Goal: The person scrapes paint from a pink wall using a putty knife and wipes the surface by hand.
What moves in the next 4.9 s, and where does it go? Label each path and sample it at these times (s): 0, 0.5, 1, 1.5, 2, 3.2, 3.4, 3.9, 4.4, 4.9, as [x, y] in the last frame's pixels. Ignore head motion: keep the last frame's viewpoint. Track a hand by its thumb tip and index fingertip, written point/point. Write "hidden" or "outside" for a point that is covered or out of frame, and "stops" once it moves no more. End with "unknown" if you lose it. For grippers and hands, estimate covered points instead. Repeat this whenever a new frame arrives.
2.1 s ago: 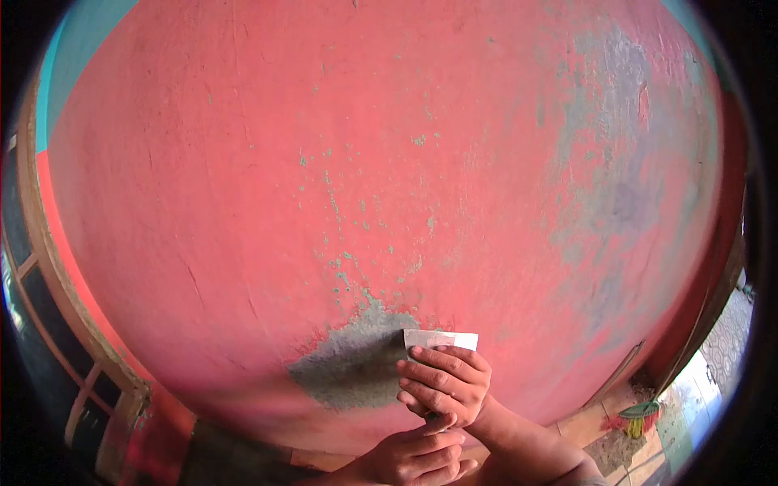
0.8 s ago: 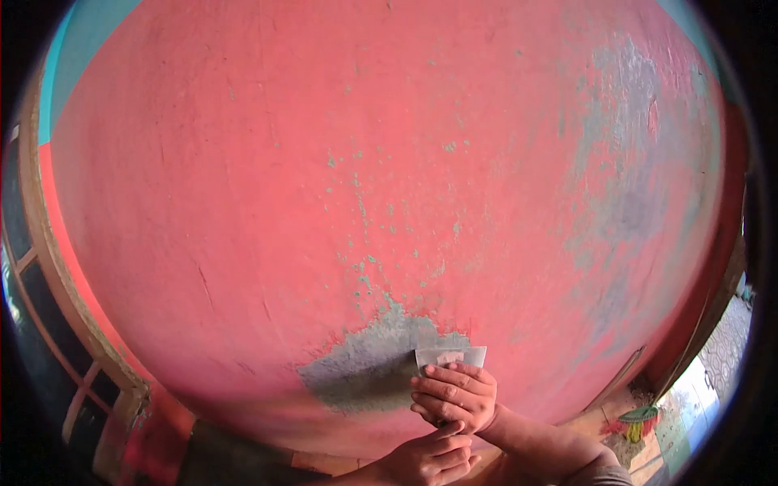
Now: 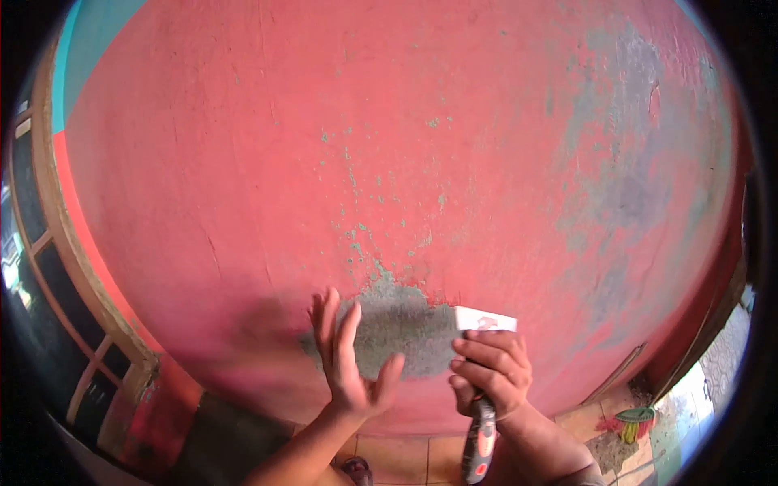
putty knife with black and orange handle: [484, 379] [528, 367] [434, 387] [395, 381] [432, 342] [436, 342] [429, 354] [441, 353] stops
left hand: [408, 374]/[362, 309] [459, 407]/[467, 391] [406, 380]/[430, 369] [369, 350]/[400, 350] [394, 297]/[427, 305] [410, 290]/[422, 321] [411, 295]/[427, 324] [419, 298]/[429, 332] [417, 294]/[433, 326] [419, 291]/[429, 328]
right hand: [449, 369]/[458, 364] [507, 370]/[520, 339] [420, 404]/[415, 378] [414, 382]/[428, 328] [446, 289]/[434, 293] [445, 320]/[416, 354] [443, 330]/[411, 359] [444, 329]/[415, 361] [442, 327]/[421, 367] [442, 326]/[422, 367]

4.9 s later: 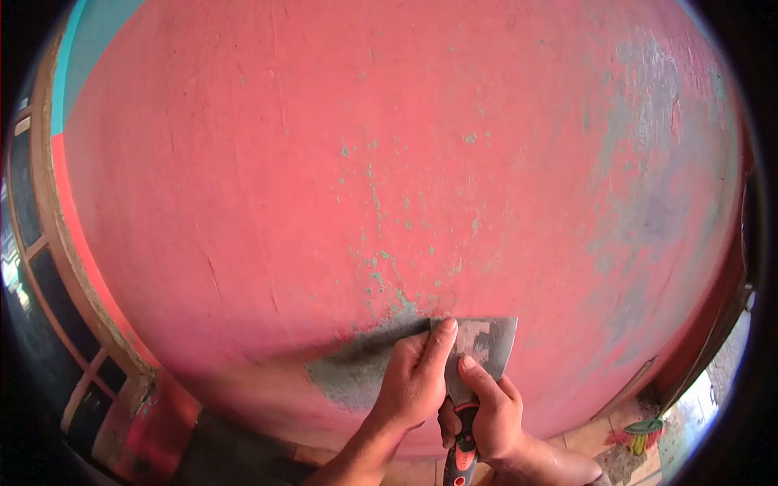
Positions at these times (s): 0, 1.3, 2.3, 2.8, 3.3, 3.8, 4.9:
left hand: [445, 321]/[454, 360] [448, 322]/[465, 360] [441, 322]/[457, 364] [442, 326]/[459, 365] [455, 339]/[461, 376] [463, 332]/[468, 366] [464, 329]/[466, 374]

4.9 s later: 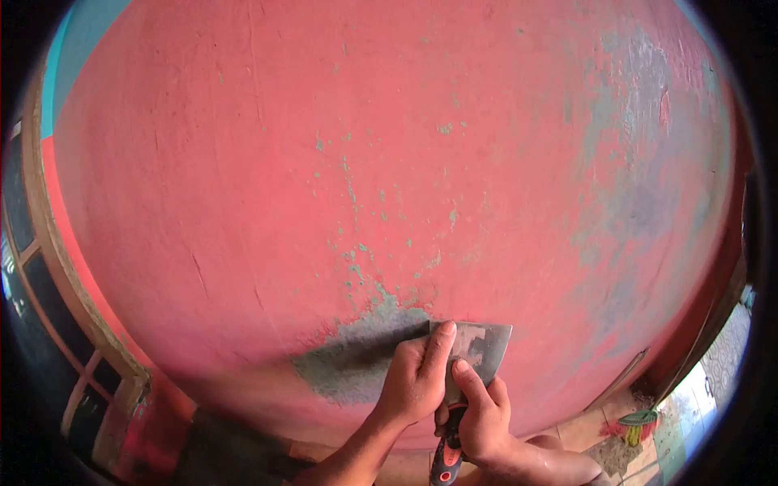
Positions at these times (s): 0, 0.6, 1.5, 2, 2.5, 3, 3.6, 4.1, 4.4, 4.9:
putty knife with black and orange handle: [461, 385] [463, 384] [497, 359] [602, 319] [592, 329] [572, 338] [565, 338] [564, 342] [550, 348] [529, 352]
left hand: [445, 321]/[449, 366] [445, 323]/[452, 362] [433, 340]/[434, 365] [482, 404]/[487, 369] [419, 365]/[391, 328] [363, 372]/[303, 343] [435, 405]/[410, 363] [472, 447]/[482, 402] [468, 451]/[477, 409] [468, 449]/[473, 412]
right hand: [464, 359]/[441, 390] [466, 357]/[443, 386] [502, 338]/[479, 359] [614, 300]/[592, 308] [601, 311]/[584, 318] [587, 312]/[584, 306] [582, 318]/[585, 303] [582, 317]/[582, 305] [564, 323]/[567, 309] [536, 334]/[550, 318]

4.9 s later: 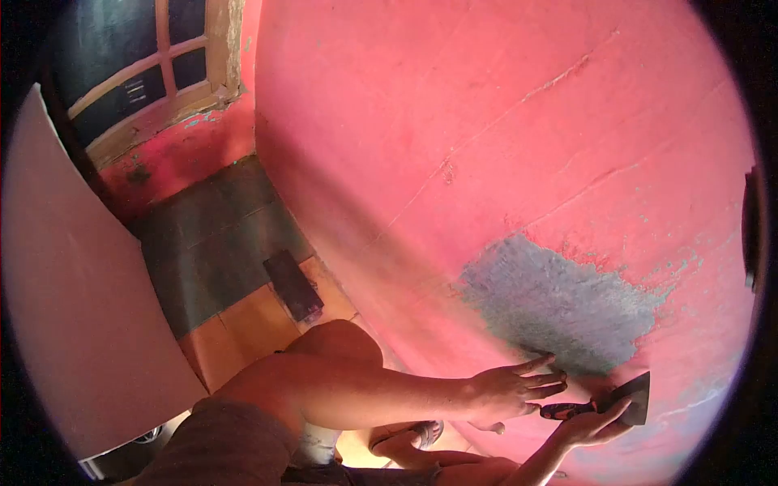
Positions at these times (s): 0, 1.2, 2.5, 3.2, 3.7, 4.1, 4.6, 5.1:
putty knife with black and orange handle: [604, 405] [584, 396] [600, 405] [602, 405] [617, 396] [599, 402] [601, 408] [605, 410]
left hand: [499, 431]/[535, 407] [553, 434]/[560, 401] [631, 358]/[606, 387] [633, 359]/[610, 384] [649, 350]/[623, 380] [628, 367]/[601, 386] [636, 372]/[609, 392] [634, 368]/[612, 392]
right hand: [628, 401]/[631, 398] [606, 389]/[611, 378] [623, 394]/[609, 386] [626, 393]/[614, 385] [634, 389]/[623, 380] [622, 392]/[608, 382] [623, 397]/[609, 389] [629, 397]/[614, 393]

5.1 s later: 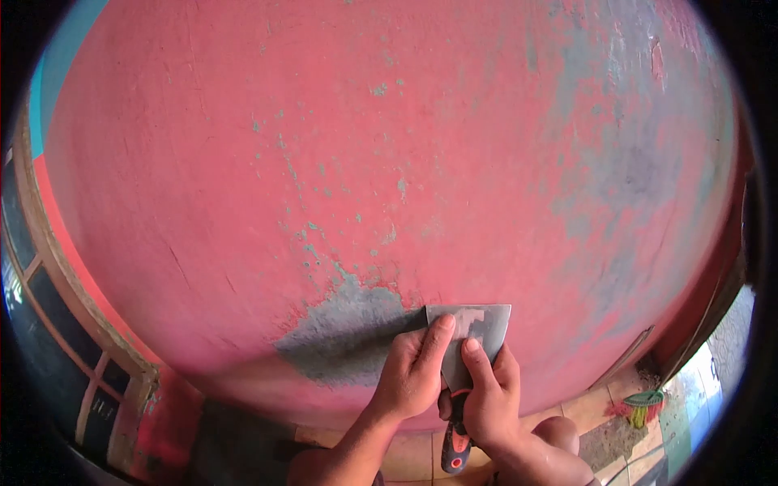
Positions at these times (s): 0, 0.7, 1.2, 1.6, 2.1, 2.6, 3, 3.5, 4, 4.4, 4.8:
left hand: [442, 320]/[467, 345] [438, 322]/[461, 348] [445, 322]/[463, 351] [447, 320]/[460, 354] [450, 310]/[471, 342] [451, 308]/[471, 332] [446, 304]/[467, 331] [450, 317]/[465, 348] [449, 310]/[470, 352] [444, 316]/[465, 351] [436, 308]/[454, 347]

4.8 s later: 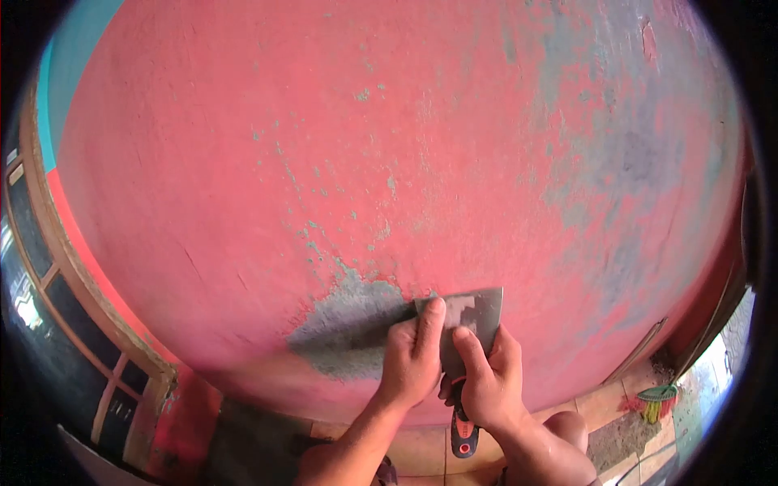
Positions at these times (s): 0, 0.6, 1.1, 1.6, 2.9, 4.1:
putty knife with black and orange handle: [461, 358] [456, 363] [455, 371] [450, 370] [453, 362] [450, 353]
left hand: [433, 301]/[453, 339] [430, 313]/[451, 348] [427, 310]/[452, 347] [425, 315]/[447, 352] [429, 306]/[448, 343] [426, 298]/[446, 338]
right hand: [465, 328]/[455, 335] [458, 333]/[452, 337] [456, 338]/[449, 339] [452, 338]/[446, 342] [457, 333]/[449, 336] [454, 328]/[449, 332]

